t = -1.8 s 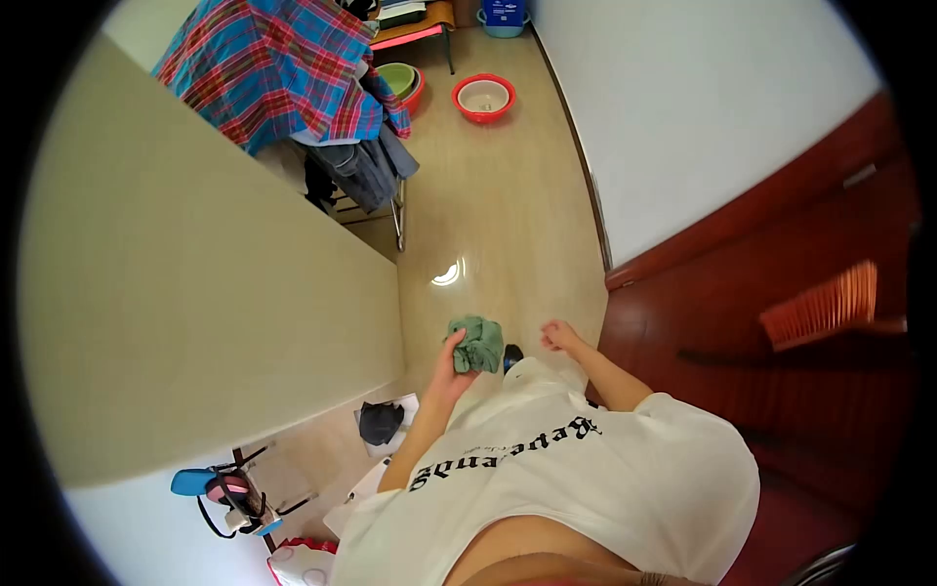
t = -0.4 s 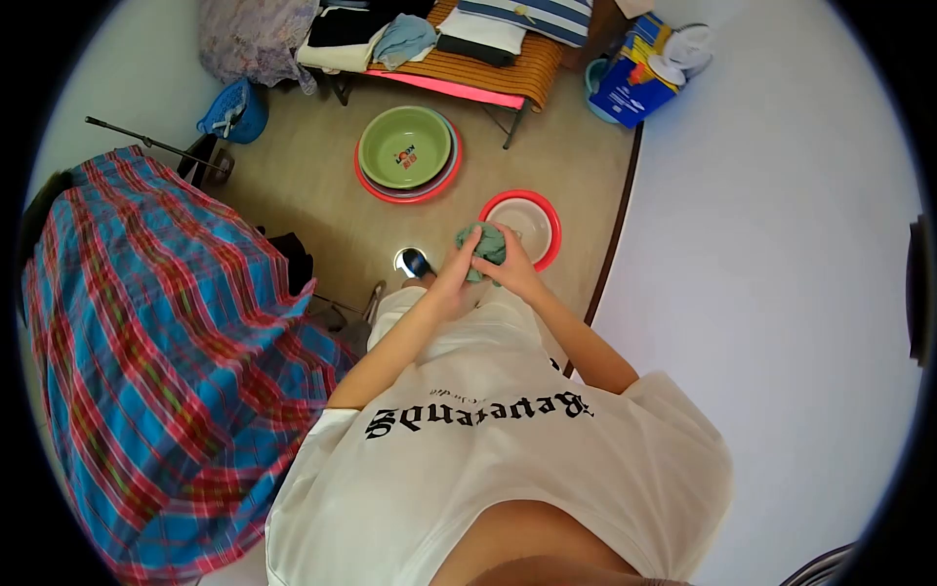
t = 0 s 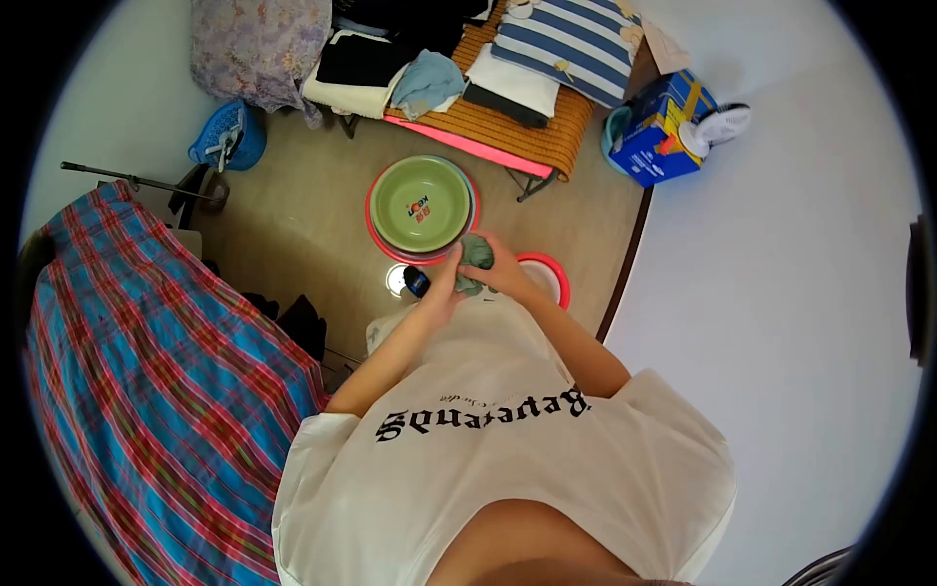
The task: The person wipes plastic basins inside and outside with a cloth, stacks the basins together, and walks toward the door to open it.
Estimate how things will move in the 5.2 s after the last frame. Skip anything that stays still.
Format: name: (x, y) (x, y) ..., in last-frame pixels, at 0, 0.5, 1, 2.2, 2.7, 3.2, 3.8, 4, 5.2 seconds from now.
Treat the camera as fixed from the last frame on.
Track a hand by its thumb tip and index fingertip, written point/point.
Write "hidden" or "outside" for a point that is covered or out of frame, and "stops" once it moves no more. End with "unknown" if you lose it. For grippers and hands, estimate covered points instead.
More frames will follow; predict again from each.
green cloth: (473, 259) (421, 174) (448, 138) (412, 209) (410, 214) (409, 207) (409, 207) (404, 206) (398, 104)
green plastic basin: (420, 205) (420, 205) (420, 205) (420, 205) (420, 205) (420, 205) (405, 211) (404, 210) (420, 122)
left hand: (455, 245)/(474, 250) (401, 164)/(421, 169) (429, 132)/(441, 135) (411, 220)/(413, 212) (408, 224)/(408, 217) (406, 218)/(406, 211) (429, 234)/(429, 248) (425, 236)/(422, 245) (465, 153)/(453, 163)
right hand: (462, 272)/(473, 234) (416, 184)/(412, 162) (453, 146)/(435, 133) (415, 208)/(402, 211) (416, 216)/(403, 217) (408, 212)/(402, 213) (402, 207)/(400, 206) (398, 206)/(394, 206) (402, 103)/(377, 99)

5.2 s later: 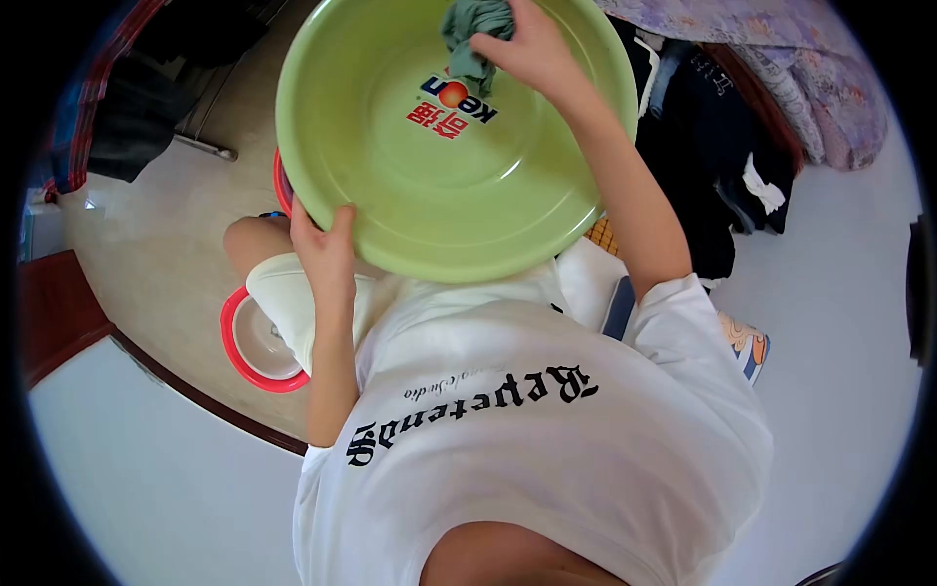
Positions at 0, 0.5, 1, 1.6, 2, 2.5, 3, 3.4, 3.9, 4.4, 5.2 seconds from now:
green cloth: (474, 37) (415, 61) (451, 138) (420, 226) (408, 220) (455, 169) (454, 166) (406, 190) (426, 112) (446, 192) (404, 150)
green plastic basin: (457, 117) (457, 122) (463, 133) (440, 157) (436, 160) (440, 155) (439, 152) (443, 151) (433, 157) (437, 171) (431, 171)
left hand: (348, 202)/(328, 176) (359, 205)/(333, 166) (359, 220)/(332, 187) (313, 209)/(295, 174) (311, 200)/(269, 155) (406, 226)/(398, 228) (403, 213)/(401, 206) (421, 226)/(408, 229) (420, 235)/(406, 251) (401, 247)/(386, 264) (398, 235)/(393, 246)
right hand: (474, 42)/outside (391, 76)/(396, 49) (442, 205)/(419, 201) (437, 232)/(404, 224) (433, 245)/(393, 234) (422, 246)/(389, 222) (421, 241)/(390, 223) (414, 230)/(385, 210) (430, 144)/(413, 114) (466, 244)/(451, 253) (455, 111)/(419, 107)

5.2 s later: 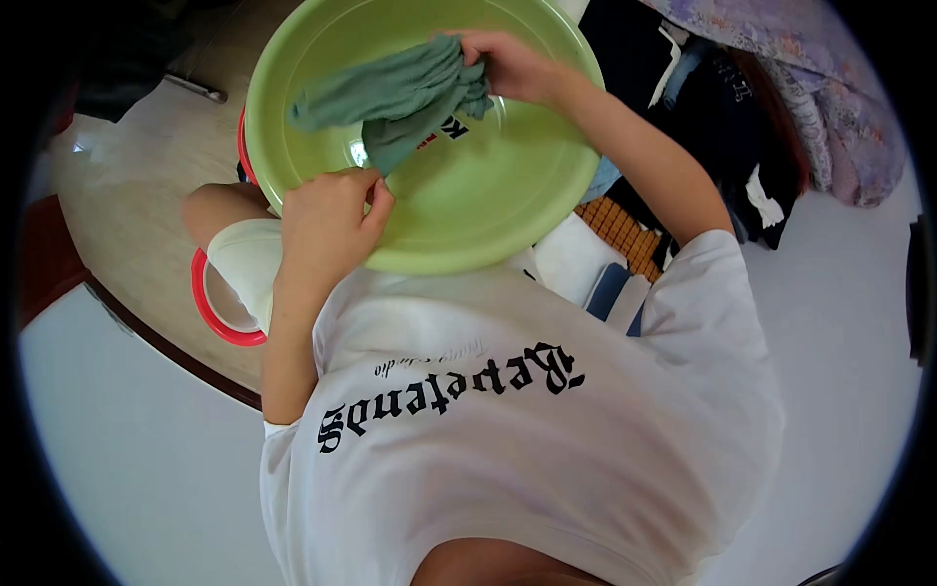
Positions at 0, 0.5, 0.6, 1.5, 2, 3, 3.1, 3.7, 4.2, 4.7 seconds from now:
green cloth: (398, 95) (440, 69) (458, 55) (414, 162) (409, 58) (459, 102) (451, 95) (385, 160) (459, 102) (419, 68)
green plastic basin: (425, 125) (436, 126) (439, 126) (433, 110) (422, 107) (409, 108) (414, 109) (419, 109) (420, 100) (446, 99)
left hand: (378, 186)/(371, 199) (407, 186)/(397, 174) (420, 214)/(403, 193) (450, 274)/(458, 236) (452, 266)/(463, 228) (451, 266)/(455, 233) (455, 266)/(460, 230) (463, 266)/(466, 228) (471, 260)/(474, 225) (510, 243)/(510, 211)
right hand: (461, 60)/(422, 52) (491, 36)/(460, 34) (504, 8)/(478, 6) (467, 184)/(436, 169) (406, 74)/(408, 46) (439, 99)/(450, 72) (422, 87)/(433, 64) (402, 198)/(366, 188) (479, 119)/(448, 102) (415, 85)/(415, 54)

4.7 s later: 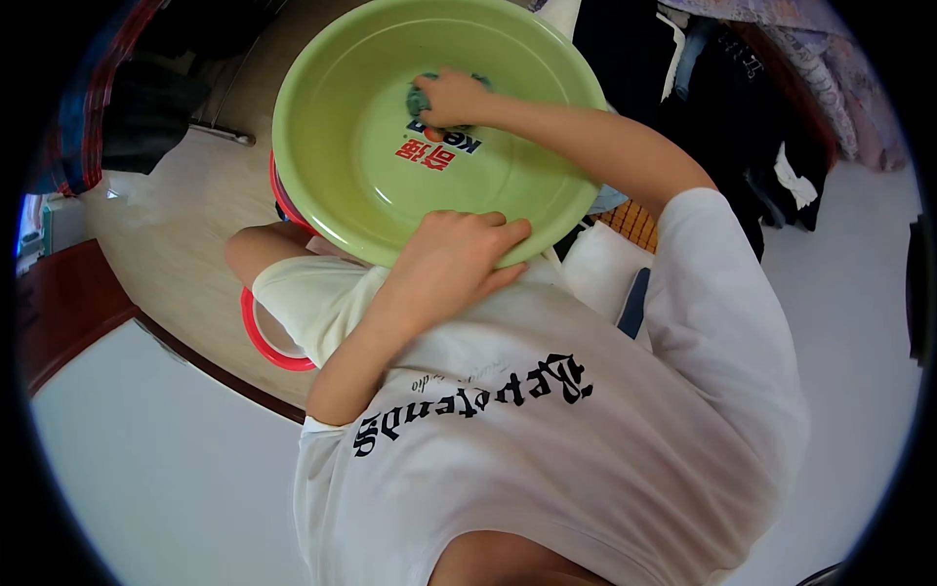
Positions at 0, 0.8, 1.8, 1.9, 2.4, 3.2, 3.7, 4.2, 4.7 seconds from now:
green cloth: (425, 100) (428, 197) (401, 221) (382, 233) (388, 238) (400, 284) (439, 231) (318, 268) (292, 127)
green plastic basin: (439, 138) (417, 153) (402, 162) (395, 165) (379, 175) (389, 201) (389, 200) (374, 192) (385, 181)
left hand: (519, 268)/(516, 237) (458, 300)/(467, 266) (302, 249)/(275, 211) (274, 251)/(246, 212) (235, 205)/(220, 172) (233, 221)/(201, 183) (232, 229)/(207, 187) (236, 218)/(226, 195) (247, 254)/(218, 214)
right hand: (423, 117)/(419, 86) (470, 225)/(426, 227) (429, 238)/(386, 234) (417, 243)/(378, 243) (418, 263)/(396, 246) (401, 304)/(395, 283) (444, 252)/(446, 226) (289, 263)/(306, 252) (312, 70)/(284, 89)

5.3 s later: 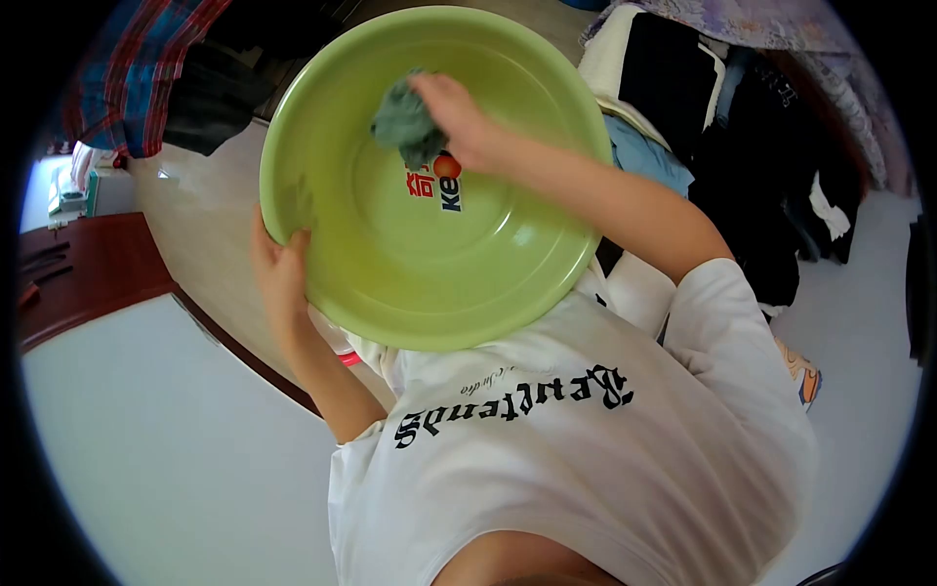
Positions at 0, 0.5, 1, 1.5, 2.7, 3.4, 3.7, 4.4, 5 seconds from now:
green cloth: (408, 120) (368, 223) (398, 89) (526, 157) (468, 103) (507, 259) (388, 265) (502, 112) (499, 267)
green plastic basin: (436, 179) (434, 176) (453, 176) (450, 189) (457, 184) (447, 181) (445, 174) (451, 182) (445, 182)
left hand: (303, 231)/(280, 195) (307, 225)/(278, 186) (319, 225)/(290, 185) (314, 231)/(285, 201) (315, 218)/(293, 190) (317, 218)/(290, 187) (314, 213)/(302, 183) (316, 227)/(285, 198) (317, 222)/(297, 192)
right hand: (409, 80)/(405, 90) (405, 254)/(388, 257) (434, 117)/(417, 119) (554, 168)/(540, 157) (492, 109)/(478, 97) (517, 273)/(504, 252) (404, 297)/(382, 275) (528, 134)/(506, 126) (488, 274)/(481, 260)

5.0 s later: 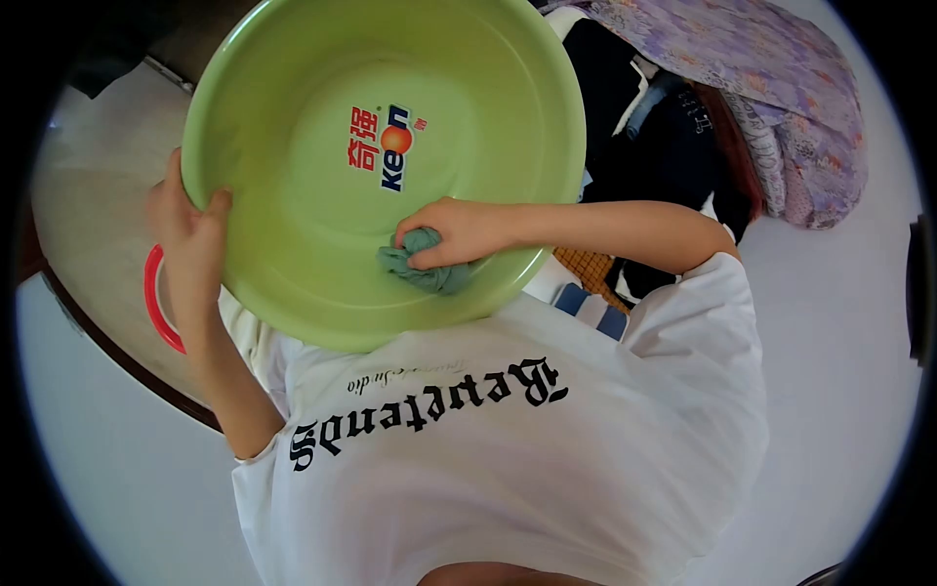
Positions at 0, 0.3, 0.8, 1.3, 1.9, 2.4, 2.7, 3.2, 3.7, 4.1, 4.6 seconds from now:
green cloth: (425, 259) (421, 118) (324, 223) (396, 282) (375, 262) (281, 120) (272, 166) (416, 309) (423, 296) (410, 291) (431, 295)
green plastic basin: (384, 158) (380, 154) (390, 160) (394, 181) (412, 171) (420, 151) (417, 149) (408, 166) (422, 170) (411, 170) (426, 172)
left hand: (219, 193)/(199, 149) (218, 200)/(191, 159) (232, 171)/(217, 131) (241, 177)/(222, 147) (265, 145)/(253, 105) (254, 115)/(249, 124) (241, 141)/(251, 141) (254, 128)/(227, 92) (246, 90)/(225, 64) (282, 244)/(237, 222) (279, 217)/(262, 179)
right hand: (414, 267)/(402, 249) (414, 120)/(425, 94) (306, 243)/(310, 216) (417, 300)/(411, 293) (364, 283)/(365, 266) (276, 105)/(309, 100) (260, 168)/(294, 144) (433, 330)/(406, 298) (439, 318)/(417, 291) (424, 310)/(405, 285) (443, 314)/(418, 290)

